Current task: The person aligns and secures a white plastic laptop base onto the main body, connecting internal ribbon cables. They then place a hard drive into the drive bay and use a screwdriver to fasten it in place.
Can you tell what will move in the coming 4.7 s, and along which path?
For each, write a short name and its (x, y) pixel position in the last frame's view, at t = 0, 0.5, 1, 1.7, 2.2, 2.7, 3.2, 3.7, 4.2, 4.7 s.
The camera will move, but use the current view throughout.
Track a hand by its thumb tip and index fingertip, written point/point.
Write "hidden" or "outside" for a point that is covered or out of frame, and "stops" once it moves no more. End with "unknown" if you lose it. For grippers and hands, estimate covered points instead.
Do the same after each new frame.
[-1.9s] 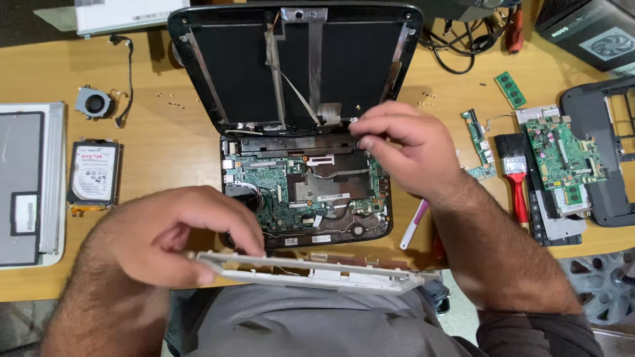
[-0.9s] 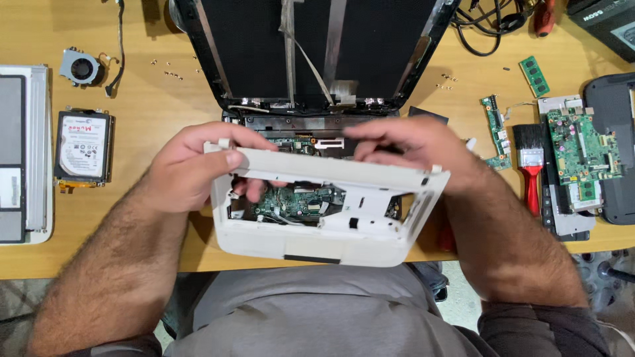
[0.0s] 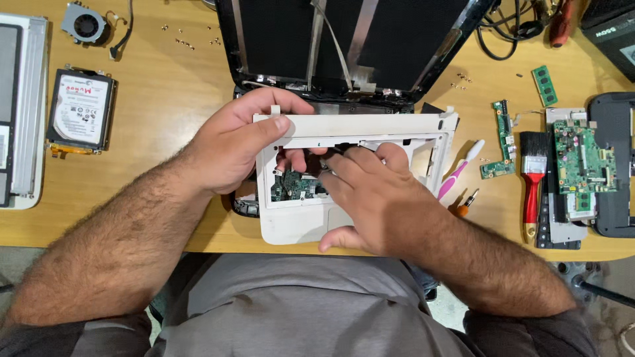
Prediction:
white plastic laptop palm rest cover: (349, 178) (343, 169) (343, 166) (338, 169) (330, 161) (325, 168) (325, 168) (321, 153) (331, 196) (328, 193)
left hand: (291, 122)/(309, 114) (280, 112)/(296, 104) (279, 129)/(278, 84) (296, 238)/(290, 188) (280, 228)/(287, 177) (272, 234)/(279, 187) (278, 235)/(280, 189) (275, 222)/(281, 168) (269, 261)/(279, 209) (268, 255)/(278, 204)
right hand: (317, 248)/(324, 177) (374, 224)/(365, 149) (382, 233)/(359, 164) (378, 234)/(347, 171) (363, 236)/(342, 164) (371, 247)/(345, 176) (362, 237)/(350, 175) (420, 121)/(431, 96) (400, 123)/(405, 100) (411, 102)/(416, 105)

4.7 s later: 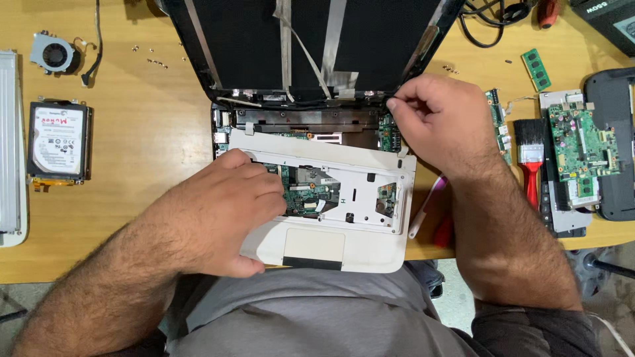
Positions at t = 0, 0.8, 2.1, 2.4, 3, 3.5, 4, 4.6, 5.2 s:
left hand: (260, 271)/(265, 219) (262, 265)/(281, 209) (312, 251)/(330, 189) (353, 210)/(360, 131) (350, 198)/(366, 119) (348, 196)/(361, 127) (348, 199)/(364, 123) stops
right hand: (395, 103)/(400, 105) (397, 107)/(414, 113) (393, 105)/(426, 78) (401, 98)/(417, 72) (392, 95)/(420, 77) (387, 98)/(421, 77) (403, 107)/(414, 73) (400, 102)/(415, 88) (409, 99)/(418, 90)

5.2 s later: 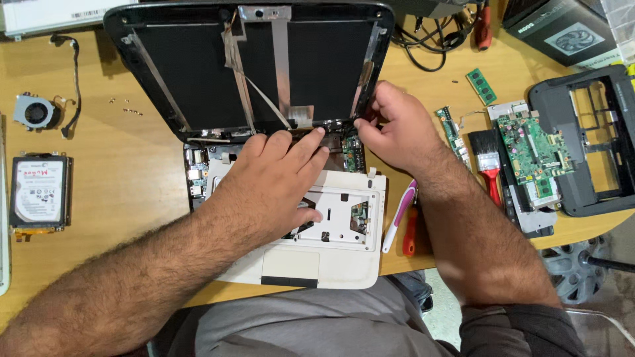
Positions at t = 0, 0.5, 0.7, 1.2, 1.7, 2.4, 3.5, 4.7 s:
white plastic laptop palm rest cover: (293, 225) (293, 225) (291, 224) (289, 213) (280, 200) stops
left hand: (317, 219)/(323, 150) (311, 239)/(318, 173) (288, 312)/(320, 227) (281, 286)/(295, 238) (289, 271)/(286, 214) (258, 201)/(255, 196) (291, 266)/(301, 221) (273, 202)/(261, 178)
right hand: (363, 122)/(368, 113) (361, 125)/(364, 110) (357, 124)/(365, 113) (356, 120)/(356, 105) (356, 121)/(355, 108) (360, 122)/(358, 106) (348, 142)/(352, 102) (340, 154)/(353, 107)

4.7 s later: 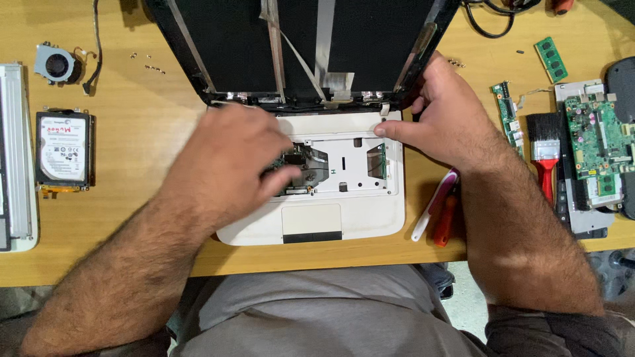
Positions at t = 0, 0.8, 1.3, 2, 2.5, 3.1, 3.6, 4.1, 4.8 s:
left hand: (301, 180)/(289, 151) (229, 150)/(216, 123) (229, 146)/(211, 111) (232, 130)/(216, 113) (238, 137)/(236, 114) (249, 141)/(259, 115) (260, 140)/(263, 114) stops
right hand: (377, 130)/(398, 76) (385, 139)/(396, 110) (378, 145)/(397, 112) (384, 133)/(394, 114) (387, 129)/(384, 116) (368, 138)/(365, 112) (361, 129)/(366, 121) (365, 129)/(367, 118) (318, 225)/(322, 142)

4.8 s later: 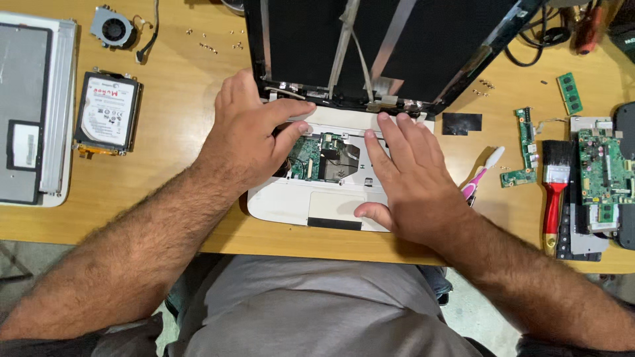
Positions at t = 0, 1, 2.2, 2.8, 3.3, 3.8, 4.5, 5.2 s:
left hand: (307, 125)/(310, 105) (352, 190)/(333, 130) (288, 234)/(299, 197) (291, 232)/(305, 188) (283, 224)/(305, 179) (291, 240)/(302, 188) (299, 258)/(302, 199) (298, 267)/(297, 235)
right hand: (350, 215)/(369, 136) (345, 218)/(361, 141) (357, 236)/(337, 188) (363, 239)/(351, 185) (363, 237)/(355, 186) (338, 240)/(336, 185) (321, 241)/(331, 187) (326, 240)/(330, 192)

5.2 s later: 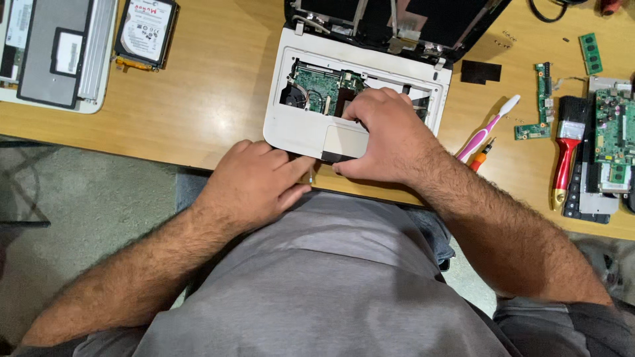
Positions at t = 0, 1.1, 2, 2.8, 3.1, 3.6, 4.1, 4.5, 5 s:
left hand: (310, 190)/(312, 160) (296, 176)/(282, 156) (317, 208)/(316, 155) (309, 200)/(307, 101) (304, 214)/(315, 143) (344, 207)/(334, 107) (336, 205)/(330, 113) (277, 201)/(308, 153) (298, 152)/(297, 125)
right hand: (339, 167)/(346, 123) (341, 169)/(347, 125) (341, 166)/(348, 124) (340, 172)/(349, 127) (342, 171)/(346, 128) (342, 171)/(348, 126) (339, 173)/(327, 110) (335, 175)/(335, 122) (328, 170)/(333, 123)

